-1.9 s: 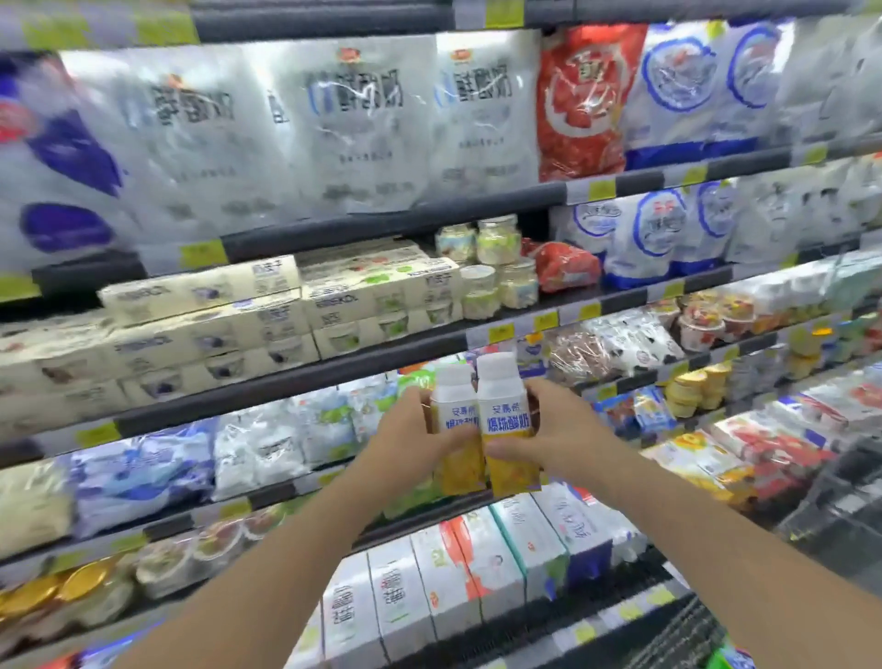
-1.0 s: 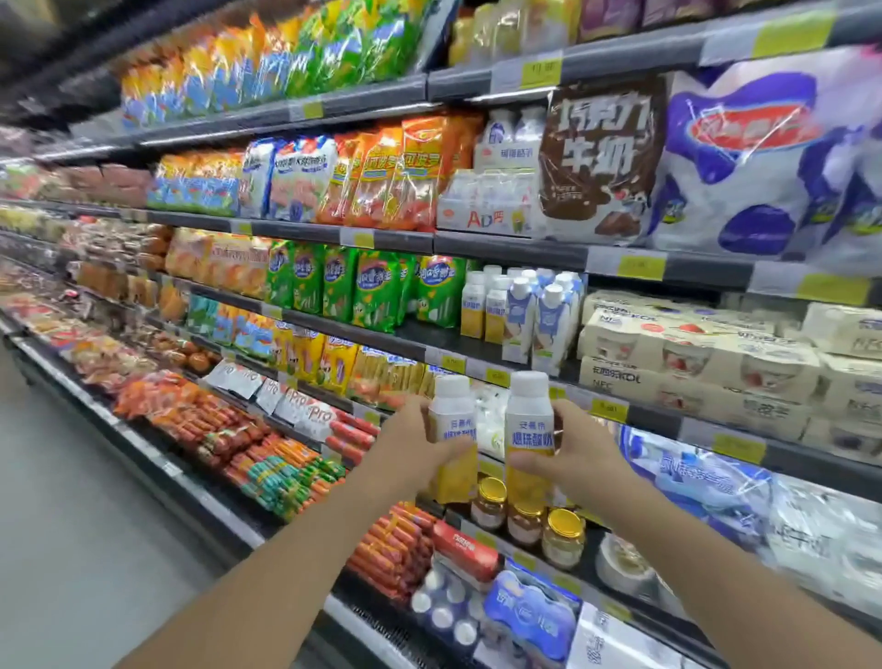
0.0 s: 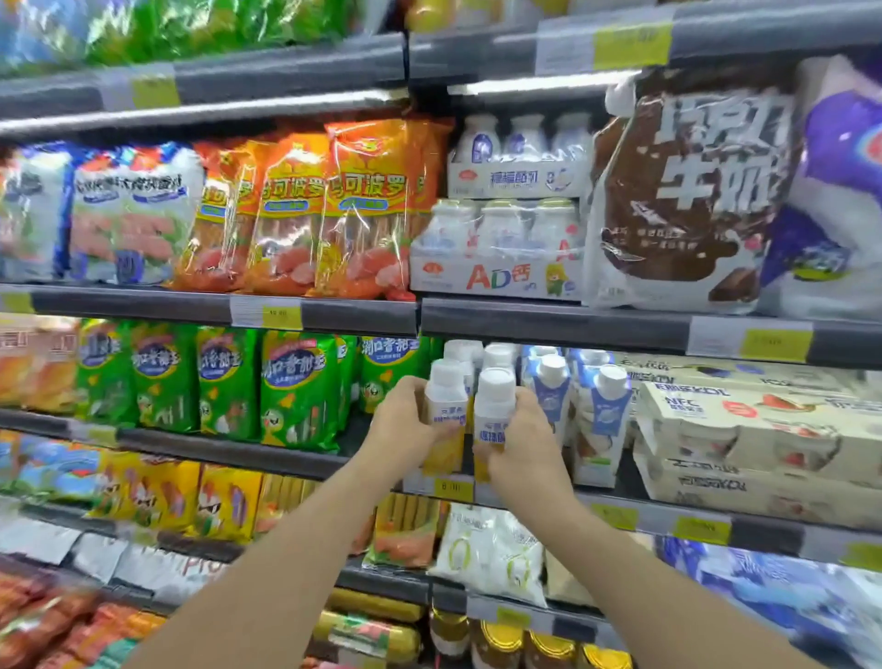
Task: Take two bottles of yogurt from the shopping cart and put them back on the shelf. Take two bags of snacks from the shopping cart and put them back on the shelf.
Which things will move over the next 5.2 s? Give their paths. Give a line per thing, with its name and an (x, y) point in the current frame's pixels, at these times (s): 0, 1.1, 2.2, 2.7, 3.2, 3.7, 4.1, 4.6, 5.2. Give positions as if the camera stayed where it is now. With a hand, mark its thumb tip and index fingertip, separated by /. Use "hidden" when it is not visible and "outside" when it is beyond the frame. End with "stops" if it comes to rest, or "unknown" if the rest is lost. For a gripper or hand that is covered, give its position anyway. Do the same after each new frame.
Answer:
white and yellow yogurt bottle: (445, 421) (450, 407) (458, 402) stops
left hand: (460, 427)/(436, 393) (459, 414)/(443, 384) (668, 608)/(614, 556) unknown
right hand: (480, 447)/(495, 401) (474, 413)/(523, 390) (736, 620)/(781, 613) unknown

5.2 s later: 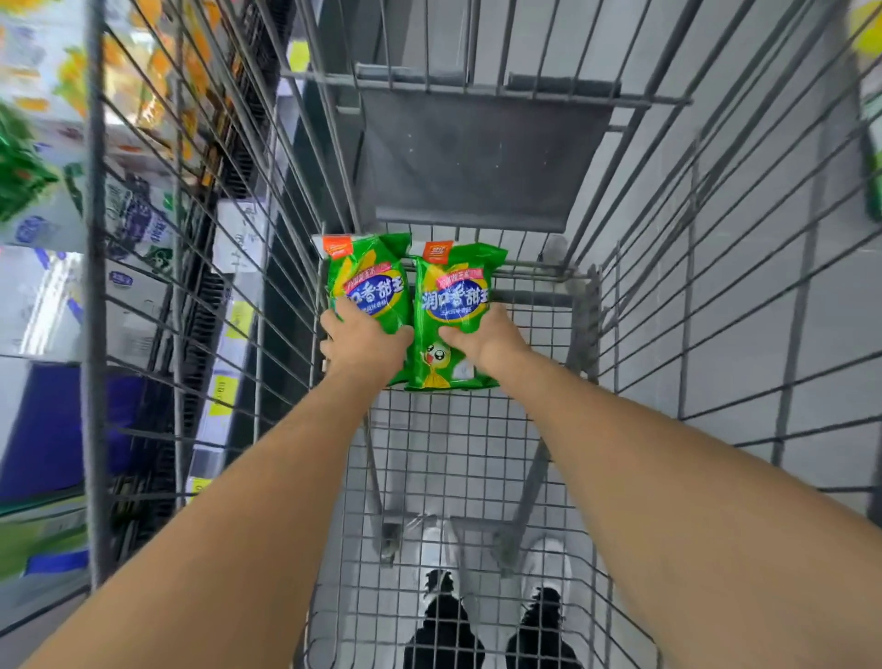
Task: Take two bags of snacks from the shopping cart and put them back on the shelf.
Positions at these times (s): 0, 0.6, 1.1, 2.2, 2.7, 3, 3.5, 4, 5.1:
green bag of corn sausages: (456, 313) (465, 325) (557, 279) hidden hidden hidden hidden hidden hidden
left hand: (410, 330)/(343, 303) (404, 330)/(363, 330) (418, 371)/(373, 351) unknown
right hand: (440, 333)/(478, 320) (444, 332)/(479, 333) (503, 296)/(569, 280) unknown

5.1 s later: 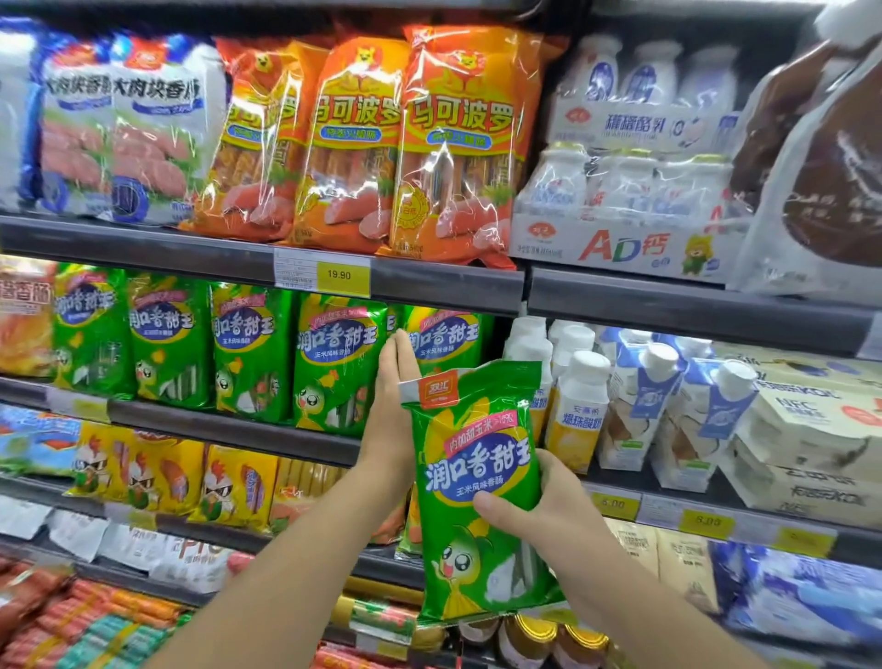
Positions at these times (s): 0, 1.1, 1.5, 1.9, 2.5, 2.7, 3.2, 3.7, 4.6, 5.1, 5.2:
white and yellow yogurt bottle: (531, 382) (531, 382) (531, 382) (531, 382) (531, 382) (525, 396) stops
green bag of corn sausages: (480, 490) (420, 369) (423, 375) stops
left hand: (429, 387)/(408, 345) (402, 405)/(367, 377) (402, 408)/(357, 408) (403, 421)/(356, 434) (524, 449)/(486, 388) (529, 453)/(500, 400) (535, 447)/(512, 407) (531, 456)/(508, 411) (589, 487)/(573, 447) (669, 456)/(602, 419) (672, 454)/(614, 431)
right hand: (471, 502)/(499, 465) (400, 351)/(443, 341) (424, 377)/(461, 373) (441, 390)/(475, 407) (570, 458)/(615, 501) (568, 459)/(613, 501) (566, 458)/(613, 501) (564, 454)/(611, 494) (692, 484)/(718, 517) (685, 474)/(703, 491) (686, 475)/(710, 497)

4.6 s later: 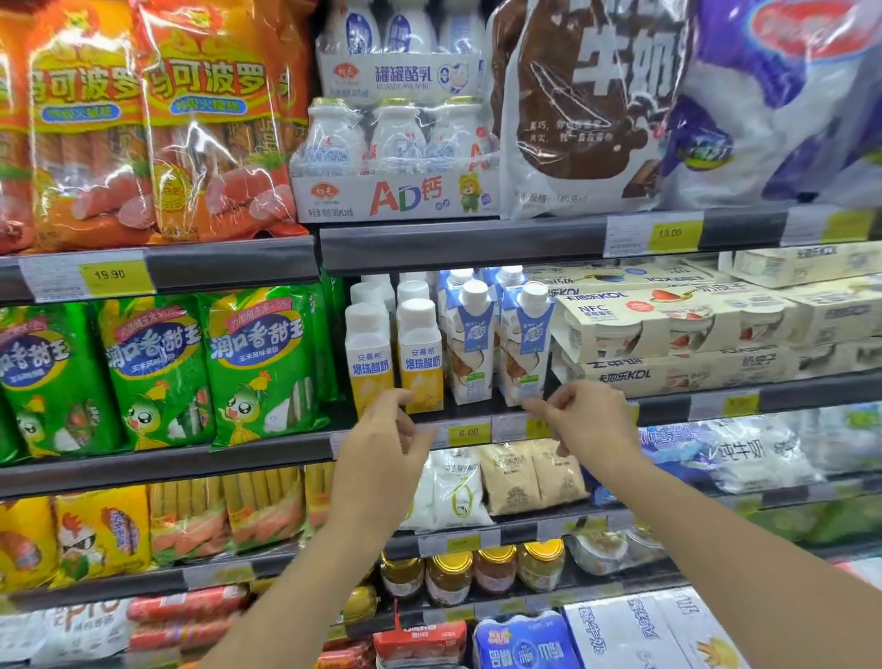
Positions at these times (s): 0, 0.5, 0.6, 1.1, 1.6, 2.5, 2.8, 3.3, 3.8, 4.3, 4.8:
left hand: (433, 423)/(414, 391) (501, 378)/(446, 360) (503, 375)/(458, 368) (497, 375)/(469, 399) (494, 374)/(467, 395) (427, 394)/(388, 390) (424, 395)/(401, 397) (381, 388)/(341, 387) (393, 393)/(365, 410) (393, 394)/(364, 413) (384, 415)/(352, 406)
right hand: (525, 396)/(550, 417) (520, 389)/(541, 400) (521, 390)/(545, 403) (519, 391)/(548, 398) (518, 388)/(546, 396) (487, 409)/(501, 415) (449, 406)/(460, 406) (496, 387)/(511, 392) (520, 390)/(542, 395) (519, 382)/(533, 401) (534, 411)/(539, 418)

